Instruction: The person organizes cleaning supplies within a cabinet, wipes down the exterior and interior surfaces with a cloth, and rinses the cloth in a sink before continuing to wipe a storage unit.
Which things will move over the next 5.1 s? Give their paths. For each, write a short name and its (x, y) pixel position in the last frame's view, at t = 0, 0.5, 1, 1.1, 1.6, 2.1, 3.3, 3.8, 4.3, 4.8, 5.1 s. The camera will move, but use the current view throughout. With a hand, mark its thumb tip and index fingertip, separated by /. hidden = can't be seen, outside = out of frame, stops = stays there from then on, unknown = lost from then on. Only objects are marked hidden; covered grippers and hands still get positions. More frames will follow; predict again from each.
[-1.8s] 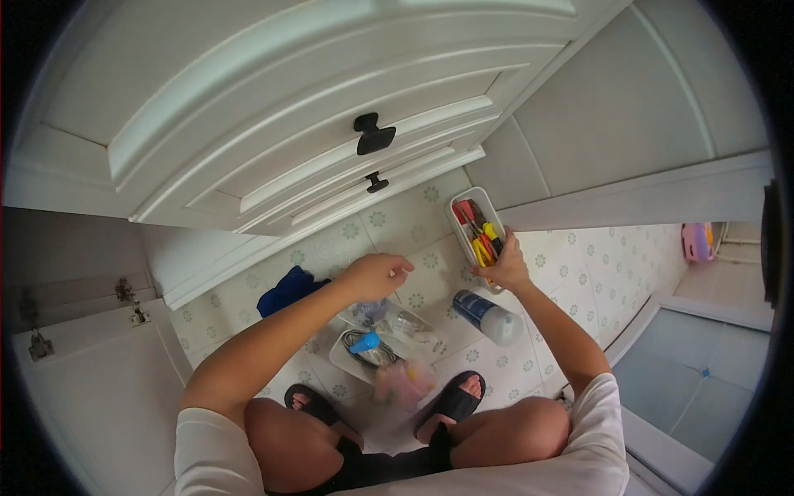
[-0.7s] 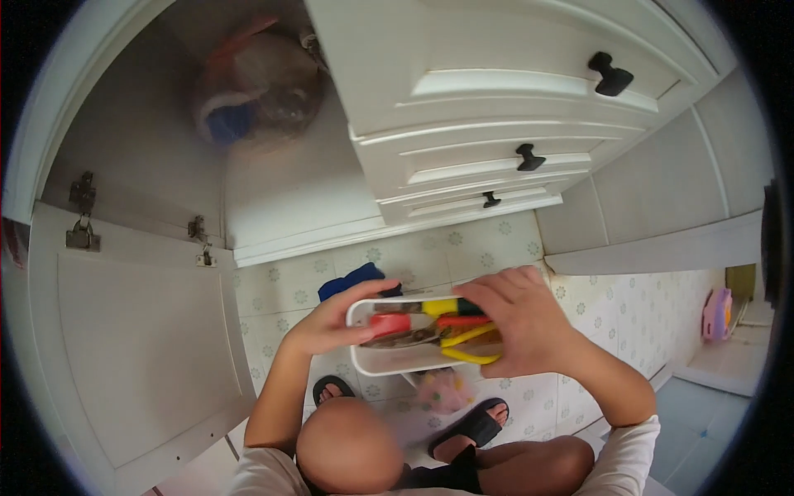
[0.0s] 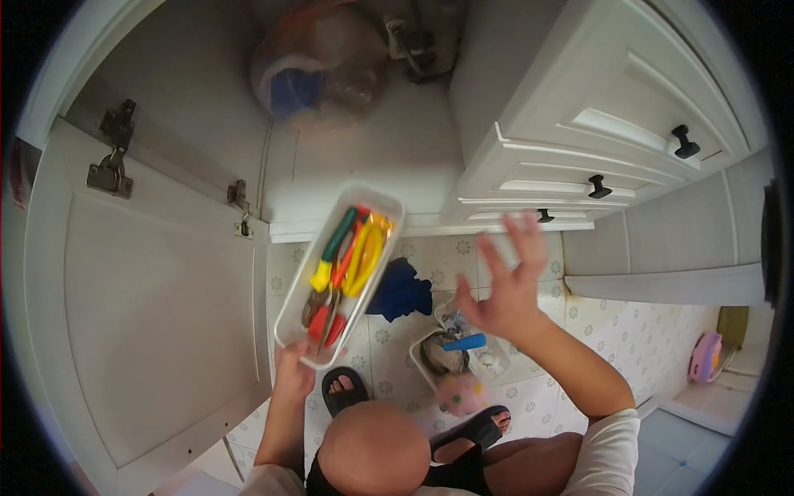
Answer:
white bin of hand tools: (340, 273) (404, 135) (440, 132) (442, 135) (438, 142) stops
white bin with hose, blue handle and pink puff: (447, 366) (447, 366) (447, 366) (447, 366) (447, 366) (447, 366) (447, 366) (444, 365) (440, 358) (388, 316) (353, 278)
clear plastic box of fittings: (473, 335) (473, 335) (473, 335) (473, 335) (473, 335) (471, 334) (510, 296) (499, 305) (499, 308) (498, 291) (498, 291)
left hand: (305, 345)/(304, 310) (399, 181)/(379, 159) (433, 174)/(411, 156) (435, 183)/(413, 164) (425, 212)/(409, 182) (434, 326)/(424, 303) (430, 305)/(427, 272) (414, 354)/(417, 328) (405, 344)/(410, 331) (328, 318)/(328, 303) (302, 313)/(308, 299)
right hand: (461, 283)/(466, 238) (502, 165)/(558, 116) (493, 166)/(559, 116) (497, 167)/(550, 117) (514, 213)/(546, 181) (483, 335)/(478, 318) (521, 282)/(511, 264) (512, 292)/(507, 276) (511, 287)/(509, 262) (476, 316)/(456, 282) (443, 296)/(443, 253)

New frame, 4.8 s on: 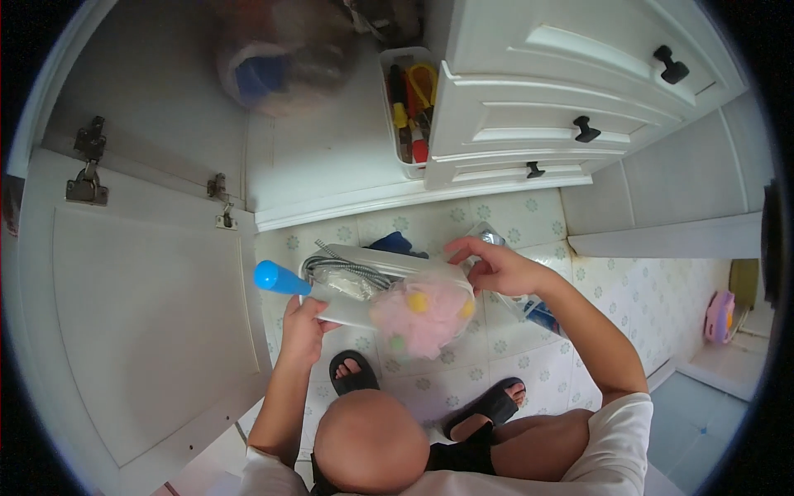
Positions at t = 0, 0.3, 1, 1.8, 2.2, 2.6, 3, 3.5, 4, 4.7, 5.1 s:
white bin with hose, blue handle and pink puff: (378, 291) (336, 255) (278, 211) (262, 201) (259, 200) (245, 166) (244, 139) (248, 144) (253, 96) stops
filled translucent plastic bag: (283, 57) (283, 57) (283, 57) (283, 57) (281, 43) (301, 36) (299, 37) (304, 34) (321, 31) (312, 51) (312, 51)
left hand: (321, 301)/(322, 285) (295, 298)/(301, 284) (300, 272)/(321, 262) (282, 256)/(275, 261) (284, 250)/(285, 252) (270, 203)/(273, 215) (269, 169)/(265, 187) (274, 182)/(264, 188) (266, 116)/(250, 141) (255, 123)/(254, 128) (437, 274)/(444, 268)
right hand: (473, 283)/(449, 249) (433, 264)/(430, 219) (316, 208)/(326, 160) (295, 182)/(297, 154) (256, 104)/(237, 88) (312, 67)/(301, 54) (318, 78)/(306, 54) (287, 101)/(279, 74) (323, 89)/(318, 74) (326, 154)/(315, 111) (484, 302)/(482, 294)

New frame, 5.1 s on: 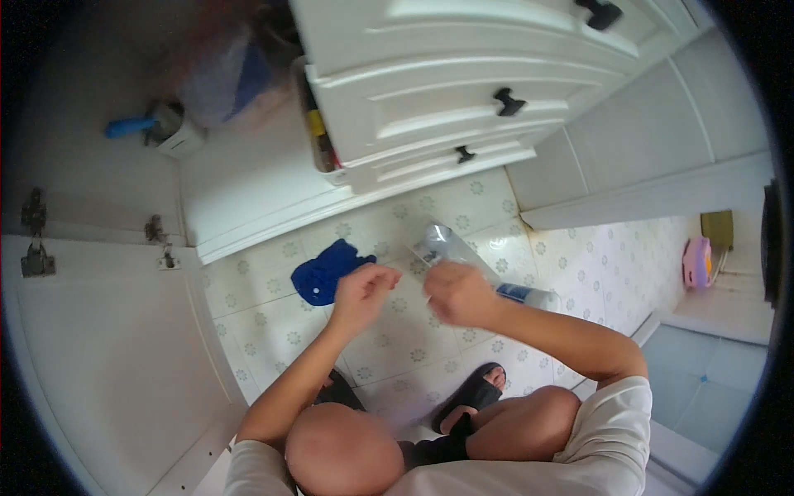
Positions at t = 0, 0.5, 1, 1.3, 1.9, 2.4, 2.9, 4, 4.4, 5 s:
clear plastic box of fittings: (455, 253) (448, 259) (433, 274) (365, 297) (235, 172) (226, 161) (223, 156) (227, 149) (230, 153) (237, 165)
blue spray can with clear cap: (526, 298) (526, 298) (526, 298) (528, 298) (522, 299) (420, 312) (299, 240) (134, 153) (137, 128) (141, 104)
left hand: (384, 277)/(391, 270) (438, 267)/(407, 252) (413, 274)/(401, 251) (336, 296)/(329, 263) (230, 201)/(207, 209) (223, 184)/(200, 203) (228, 207)/(210, 215) (179, 145)/(137, 144) (176, 124)/(140, 125) (171, 103)/(135, 114)
right hand: (438, 298)/(433, 290) (493, 254)/(487, 244) (544, 288)/(543, 270) (533, 311)/(548, 273) (514, 315)/(530, 281) (425, 347)/(422, 278) (296, 291)/(301, 193) (284, 199)/(260, 162) (260, 195)/(245, 166) (276, 180)/(266, 171)

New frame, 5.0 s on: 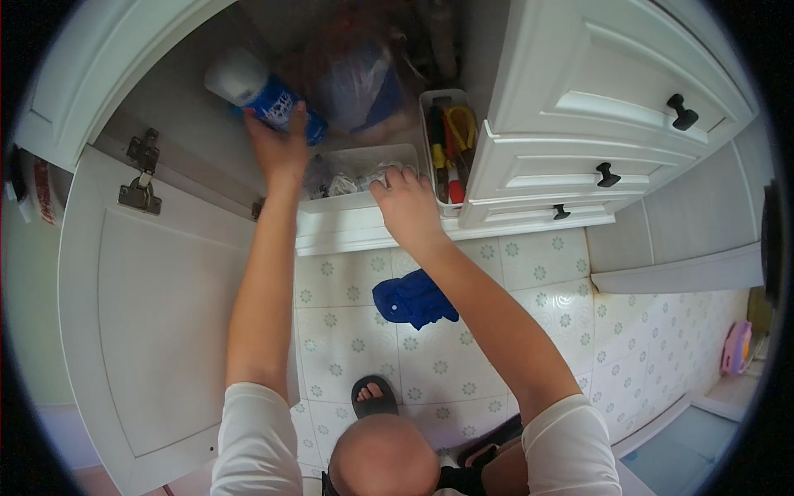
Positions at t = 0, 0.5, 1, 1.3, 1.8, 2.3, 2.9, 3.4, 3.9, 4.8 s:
clear plastic box of fittings: (355, 177) (352, 176) (355, 170) (355, 170) (347, 165) (343, 159) stops
blue spray can with clear cap: (266, 95) (281, 57) (302, 66) (292, 71) (294, 85) stops
blue cloth: (413, 300) (413, 300) (413, 300) (413, 300) (413, 300) (413, 300) (408, 296) (332, 271) (384, 223) (447, 234)
left hand: (300, 104)/(257, 103) (295, 68)/(268, 62) (313, 93)/(300, 70) (307, 91)/(294, 69) (384, 201)/(365, 173) (361, 186)/(340, 162) (414, 318)/(397, 288) (338, 264)/(305, 255) (396, 254)/(398, 222) (457, 270)/(453, 231)
right hand: (386, 199)/(378, 189) (389, 206)/(368, 185) (381, 221)/(359, 198) (384, 220)/(361, 196) (439, 286)/(424, 275) (447, 293)/(440, 283) (435, 300)/(437, 290) (415, 264)/(409, 250) (479, 243)/(472, 229) (490, 194)/(488, 175)

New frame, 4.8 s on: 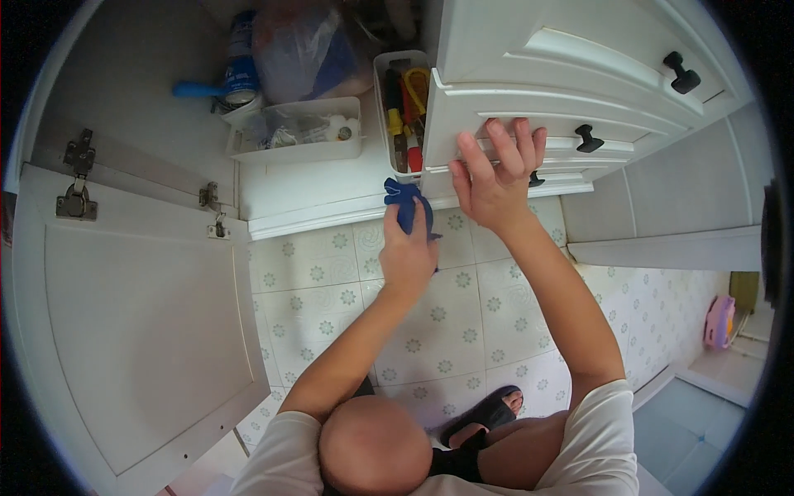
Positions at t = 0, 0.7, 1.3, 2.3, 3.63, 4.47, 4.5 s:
blue cloth: (408, 207) (271, 246) (343, 205) (259, 187) (178, 184) (207, 317) (191, 321)
left hand: (424, 244)/(418, 203) (291, 262)/(266, 235) (359, 233)/(352, 197) (237, 232)/(280, 182) (268, 367)/(281, 356) (280, 374)/(289, 368) (281, 374)/(289, 371)
right hand: (454, 161)/(450, 139) (457, 161)/(453, 140) (458, 160)/(454, 139) (280, 219)/(298, 158) (220, 186)/(196, 175) (235, 320)/(222, 295) (223, 334)/(205, 309)

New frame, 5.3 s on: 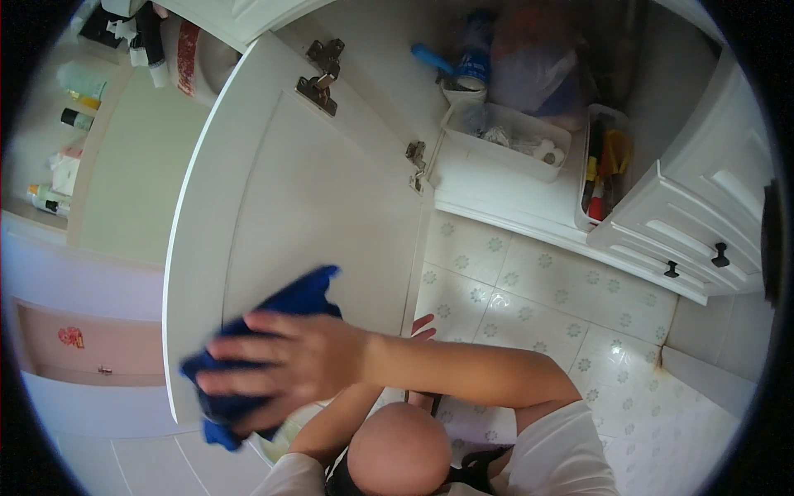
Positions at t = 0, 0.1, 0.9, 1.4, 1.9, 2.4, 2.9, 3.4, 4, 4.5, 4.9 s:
blue cloth: (258, 357) (223, 327) (457, 290) (542, 298) (623, 300) hidden (574, 104) (719, 137) hidden (447, 80) (247, 12)
white cabinet door: (304, 229) (304, 229) (341, 255) (417, 216) (481, 112) stops
left hand: (405, 320)/(422, 315) (395, 322)/(411, 316) (457, 327)/(469, 312) (516, 271)/(541, 282) (526, 216)/(551, 234) (531, 226)/(556, 251) (524, 238)/(542, 247) (472, 214)/(480, 202) (329, 129)/(315, 106) (316, 138)/(361, 99) (336, 137)/(371, 99)
right hand: (265, 398)/(237, 410) (240, 351)/(207, 360) (456, 310)/(459, 280) (546, 300)/(541, 289) (629, 311)/(638, 287) unknown

